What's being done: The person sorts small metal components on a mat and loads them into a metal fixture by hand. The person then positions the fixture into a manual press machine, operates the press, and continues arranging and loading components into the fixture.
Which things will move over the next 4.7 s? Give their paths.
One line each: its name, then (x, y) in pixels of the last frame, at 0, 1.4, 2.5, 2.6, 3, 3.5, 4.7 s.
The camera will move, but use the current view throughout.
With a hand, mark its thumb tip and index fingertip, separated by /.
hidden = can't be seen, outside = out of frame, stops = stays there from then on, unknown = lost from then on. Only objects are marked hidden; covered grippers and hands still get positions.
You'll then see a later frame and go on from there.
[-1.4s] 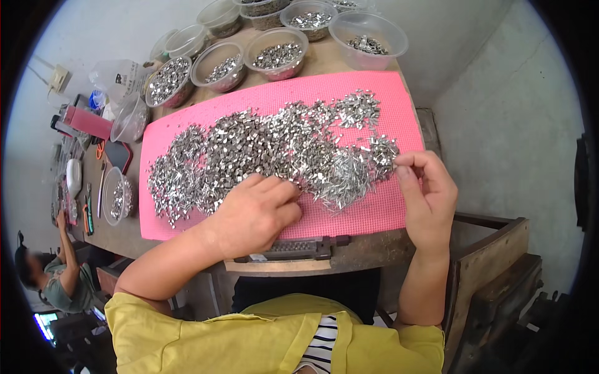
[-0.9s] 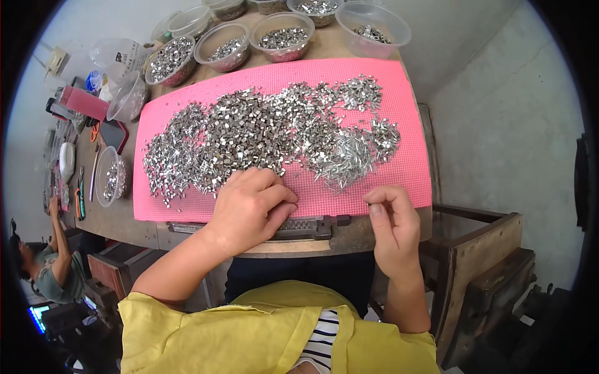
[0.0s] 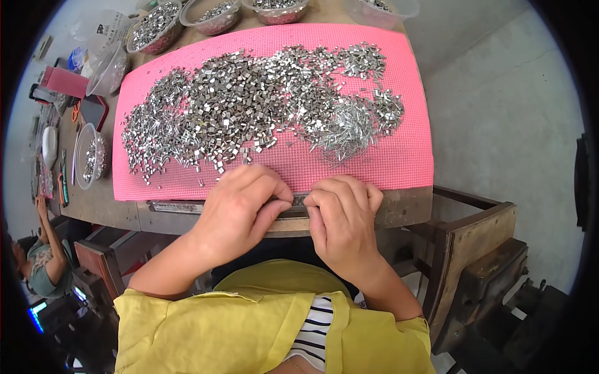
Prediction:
left hand: (279, 205)/(280, 197) (284, 50)/(280, 50) (259, 208)/(257, 198) (265, 214)/(263, 204) (273, 210)/(274, 204) (282, 206)/(282, 205) (136, 193)/(128, 187)
right hand: (311, 210)/(310, 201) (316, 51)/(318, 51) (315, 203)/(312, 193) (314, 210)/(310, 201) (305, 209)/(300, 197) (305, 327)/(291, 325) (192, 223)/(187, 215)

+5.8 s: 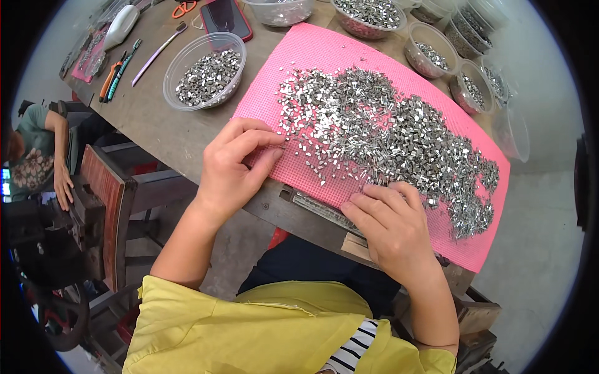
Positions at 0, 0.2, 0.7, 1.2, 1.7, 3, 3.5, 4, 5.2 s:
small silver metal piece: hidden hidden (276, 136) (276, 136) (278, 136) (324, 187) (400, 251) hidden (400, 246)
left hand: (275, 152)/(277, 139) (277, 152)/(283, 140) (274, 155)/(275, 135) (268, 155)/(269, 143) (268, 138)/(275, 125) (307, 183)/(308, 181) (385, 247)/(395, 244) (379, 248)/(394, 243) (379, 247)/(392, 243)
right hand: (365, 222)/(349, 206) (359, 212)/(353, 195) (318, 163)/(321, 164) (310, 158)/(310, 154) (294, 150)/(294, 145) (428, 248)/(431, 244) (403, 257)/(410, 251) (400, 257)/(409, 246) (412, 260)/(420, 253)

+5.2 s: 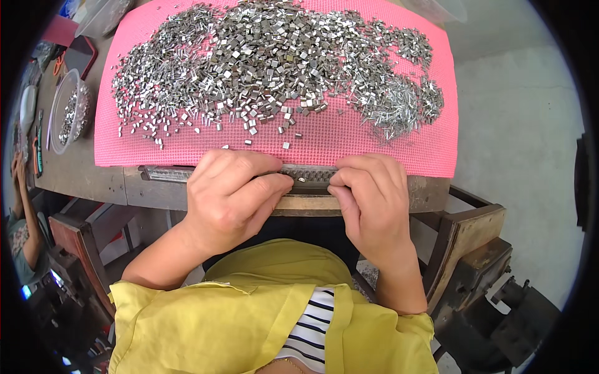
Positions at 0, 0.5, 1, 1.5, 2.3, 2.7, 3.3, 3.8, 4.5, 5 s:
left hand: (276, 188)/(282, 179) (273, 190)/(281, 177) (274, 188)/(283, 175) (281, 187)/(286, 179) (272, 195)/(282, 174) (287, 195)/(292, 175) (156, 142)/(152, 126) (121, 145)/(118, 135) (122, 141)/(118, 133) (129, 123)/(127, 119)
right hand: (335, 190)/(337, 179) (336, 188)/(335, 171) (310, 190)/(312, 179) (317, 185)/(313, 175) (340, 187)/(339, 175) (343, 190)/(340, 179) outside (169, 245)/(149, 237) (143, 133)/(150, 131) (182, 124)/(170, 119)

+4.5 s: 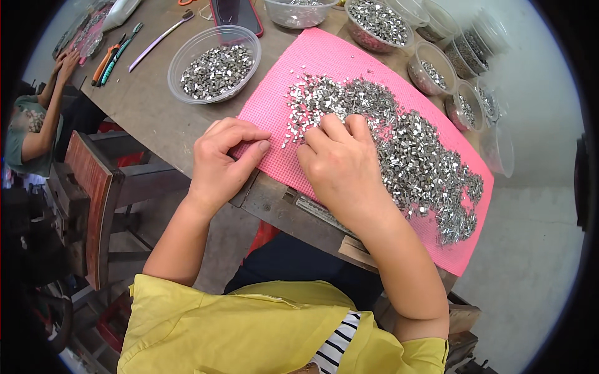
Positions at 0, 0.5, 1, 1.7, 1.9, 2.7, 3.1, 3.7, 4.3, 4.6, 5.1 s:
small silver metal piece: hidden (357, 178) (406, 256) (394, 254) (393, 252) hidden hidden hidden hidden hidden hidden
small silver metal piece: hidden (287, 133) (281, 132) (388, 252) (389, 251) hidden hidden hidden hidden (391, 245) (391, 245)
left hand: (264, 145)/(264, 135) (278, 135)/(274, 128) (275, 127)/(269, 124) (380, 248)/(389, 245) (381, 250)/(392, 246) (382, 249)/(396, 246) (380, 246)/(399, 243) (380, 249)/(401, 244) (381, 248)/(406, 242) (377, 250)/(403, 239) (379, 251)/(413, 236)
right hand: (305, 160)/(310, 162) (364, 185)/(364, 179) (406, 258)/(410, 254) (394, 255)/(401, 252) (394, 255)/(402, 251) (399, 259)/(410, 253) (394, 257)/(406, 253) (414, 258)/(423, 257) (407, 262)/(413, 257) (398, 260)/(406, 253) (400, 260)/(410, 255)

